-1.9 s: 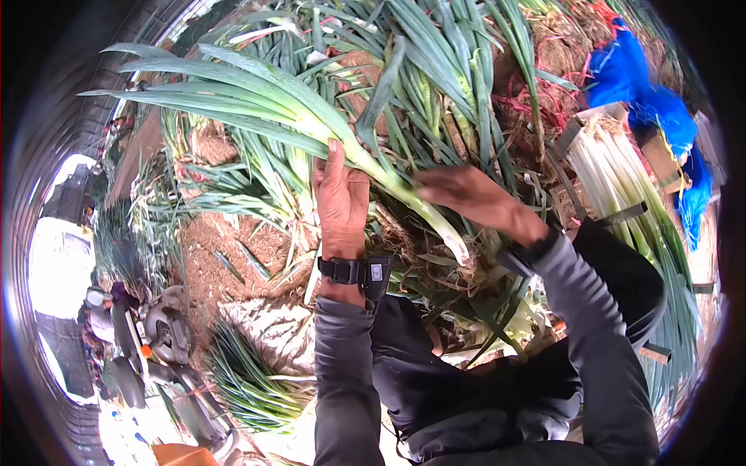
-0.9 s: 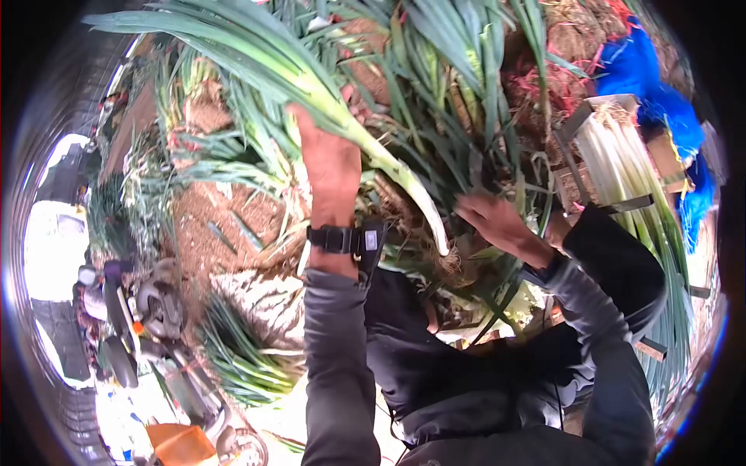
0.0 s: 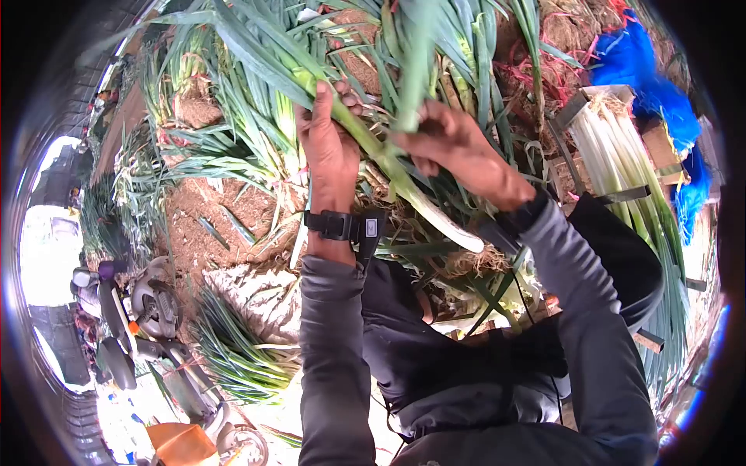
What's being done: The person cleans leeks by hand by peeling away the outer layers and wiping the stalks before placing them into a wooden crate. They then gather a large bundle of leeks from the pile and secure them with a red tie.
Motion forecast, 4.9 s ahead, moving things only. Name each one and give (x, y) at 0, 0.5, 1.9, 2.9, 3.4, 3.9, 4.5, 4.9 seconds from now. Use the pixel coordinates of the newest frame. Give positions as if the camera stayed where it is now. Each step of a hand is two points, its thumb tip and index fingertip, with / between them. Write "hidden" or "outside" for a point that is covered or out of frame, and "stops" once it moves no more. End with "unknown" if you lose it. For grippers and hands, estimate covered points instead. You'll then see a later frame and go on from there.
leek with long curved white stalk: (345, 116) (329, 119) (332, 119) (297, 138) (330, 126) (325, 122) (333, 117) (285, 141)
left hand: (325, 85)/(322, 81) (296, 94)/(309, 86) (288, 100)/(303, 86) (255, 112)/(244, 117) (297, 91)/(275, 88) (301, 96)/(253, 92) (316, 95)/(258, 91) (253, 120)/(205, 136)
right hand: (410, 137)/(409, 130) (426, 184)/(412, 152) (381, 170)/(383, 159) (473, 251)/(475, 245) (433, 190)/(430, 164) (411, 159)/(413, 125) (399, 163)/(401, 156) (476, 277)/(476, 274)

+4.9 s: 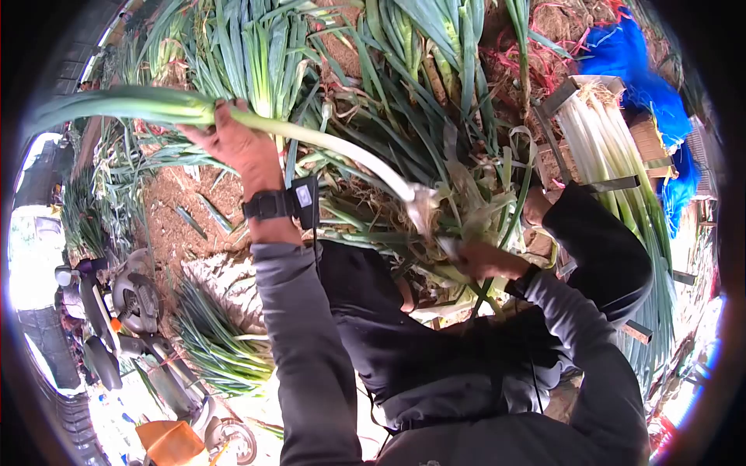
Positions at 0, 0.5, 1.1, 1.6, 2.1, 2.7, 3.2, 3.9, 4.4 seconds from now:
leek with long curved white stalk: (256, 122) (257, 143) (268, 160) (264, 124) (278, 132) (412, 62) hidden (658, 219) hidden
left hand: (223, 101)/(174, 120) (200, 134)/(198, 133) (221, 150)/(222, 154) (195, 136)/(207, 124) (220, 133)/(230, 126) (344, 64)/(366, 59) (386, 70)/(395, 68) (477, 114)/(480, 116) (485, 113)/(490, 115)
right hand: (458, 264)/(458, 260) (425, 207)/(424, 184) (535, 339)/(539, 333) (448, 183)/(463, 155) (504, 287)/(503, 300) (431, 67)/(410, 69) unknown

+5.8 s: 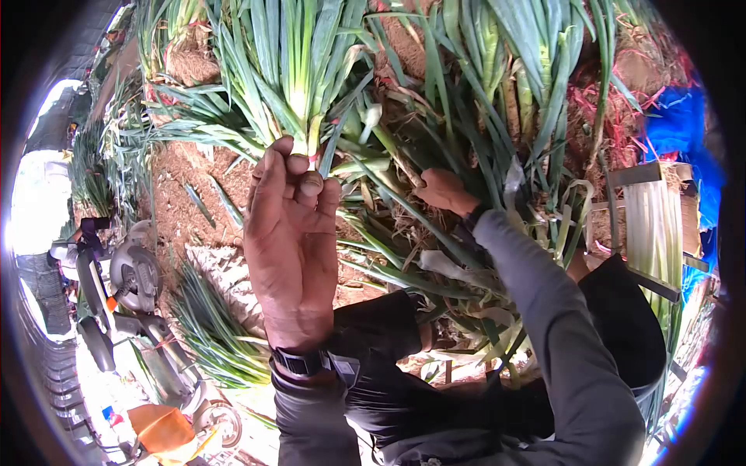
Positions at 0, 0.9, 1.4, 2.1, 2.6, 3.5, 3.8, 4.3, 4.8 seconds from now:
leek with straight stalk and bushy roots: (390, 149) (598, 252) (508, 214) (385, 173) (445, 144) (368, 147) (427, 145) (448, 146) (406, 185)
left hand: (264, 163)/(282, 145) (557, 159)/(556, 123) (510, 150)/(514, 117) (338, 99)/(352, 86) (392, 98)/(431, 75) (293, 117)/(359, 54) (379, 107)/(412, 71) (429, 116)/(414, 80) (343, 86)/(327, 72)
right hand: (416, 190)/(427, 186) (590, 406)/(602, 388) (518, 233)/(518, 196) (514, 292)/(516, 270) (453, 194)/(477, 142) (528, 233)/(530, 224) (527, 257)/(529, 218) (480, 258)/(491, 253) (502, 336)/(510, 328)

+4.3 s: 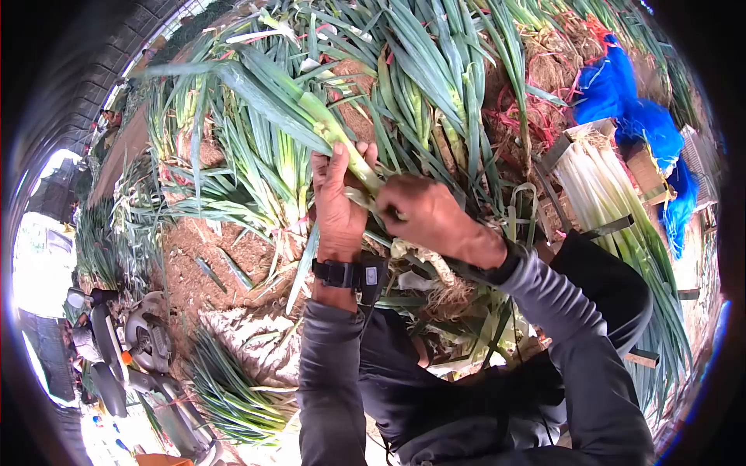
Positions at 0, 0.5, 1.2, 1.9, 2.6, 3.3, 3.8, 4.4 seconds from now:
leek with straight stalk and bushy roots: (350, 157) (338, 179) (317, 189) (343, 215) (296, 200) (289, 199) (319, 177) (343, 157)
left hand: (338, 147)/(333, 136) (307, 144)/(301, 142) (278, 155)/(264, 165) (280, 170)/(291, 171) (236, 184)/(249, 176) (239, 198)/(243, 199) (269, 167)/(272, 165) (315, 144)/(306, 155)
right hand: (387, 210)/(389, 203) (434, 271)/(436, 262) (402, 265)/(408, 233) (492, 329)/(482, 309) (420, 274)/(427, 230) (546, 247)/(535, 258) (446, 213)/(434, 199) (474, 219)/(461, 212)

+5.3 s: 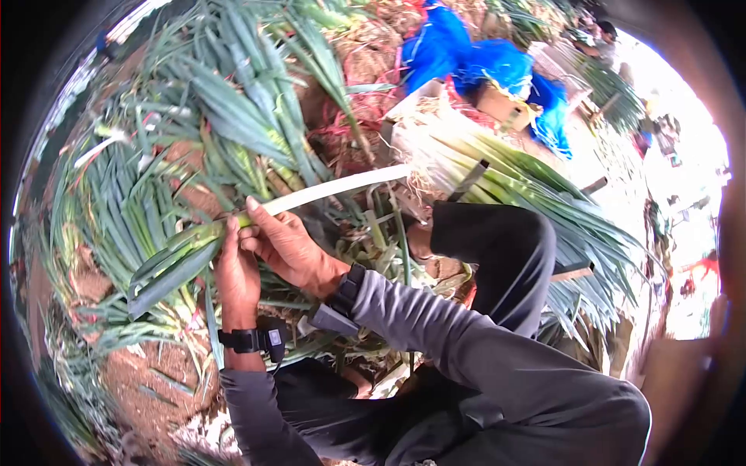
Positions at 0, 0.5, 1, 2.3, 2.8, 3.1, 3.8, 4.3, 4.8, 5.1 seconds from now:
leek with straight stalk and bushy roots: (262, 211) (419, 188) (506, 182) hidden hidden hidden hidden hidden hidden hidden
bundle of unpeeled leeks: (134, 233) (134, 233) (134, 233) (134, 233) (134, 233) (159, 266) (168, 267) (188, 284) (183, 305) (199, 294)
red plastic tie: (192, 317) (192, 317) (192, 317) (192, 317) (192, 317) (192, 317) (204, 312) (229, 321) (227, 336) (227, 348)
left hand: (230, 224)/(234, 213) (280, 214)/(280, 210) (403, 157)/(403, 165) (360, 169)/(361, 176) (170, 294)/(174, 291) (189, 333)/(180, 330) (198, 312)/(190, 309) (224, 322)/(215, 321) (219, 358)/(219, 355) (215, 369)/(216, 369)
right hand: (258, 206)/(246, 216) (587, 63)/(586, 49) (489, 196)/(497, 189) (530, 187)/(523, 182) (394, 314)/(393, 308) (328, 320)/(337, 319) (372, 227)/(367, 230) (256, 280)/(264, 280) (226, 300)/(224, 296) (264, 333)/(262, 332)

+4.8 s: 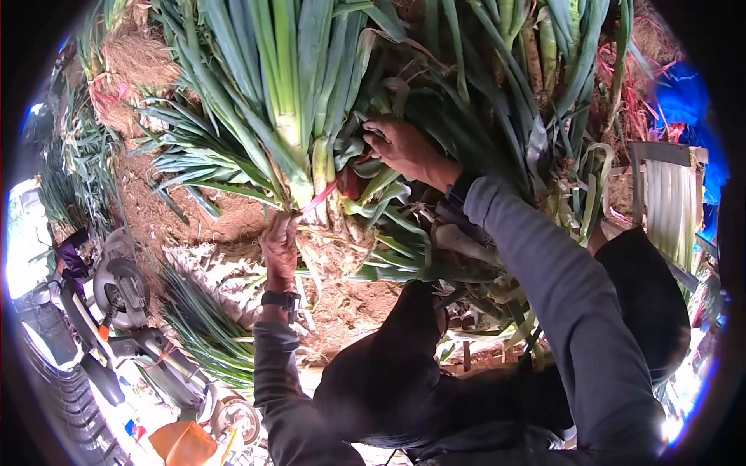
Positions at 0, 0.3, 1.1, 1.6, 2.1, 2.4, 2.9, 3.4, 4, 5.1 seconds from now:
bundle of unpeeled leeks: (286, 122) (336, 121) (336, 121) (336, 121) (336, 121) (336, 121) (336, 121) (336, 121) (336, 121) (316, 134)
red plastic tie: (326, 192) (312, 204) (325, 190) (387, 188) (361, 229) (367, 242) (382, 266) (592, 269) hidden hidden
left hand: (295, 218)/(295, 213) (275, 225)/(276, 223) (276, 220)/(279, 218) (320, 222)/(313, 213) (346, 253)/(340, 249) (362, 255)/(361, 246) (338, 262)/(341, 251) (321, 286)/(277, 214) (329, 247)/(325, 242) (178, 325)/(188, 315)
right hand: (364, 143)/(359, 131) (390, 220)/(388, 215) (369, 187)/(376, 207) (473, 157)/(458, 172) (386, 237)/(386, 222) (384, 251)/(382, 239) (419, 284)/(428, 273) unknown

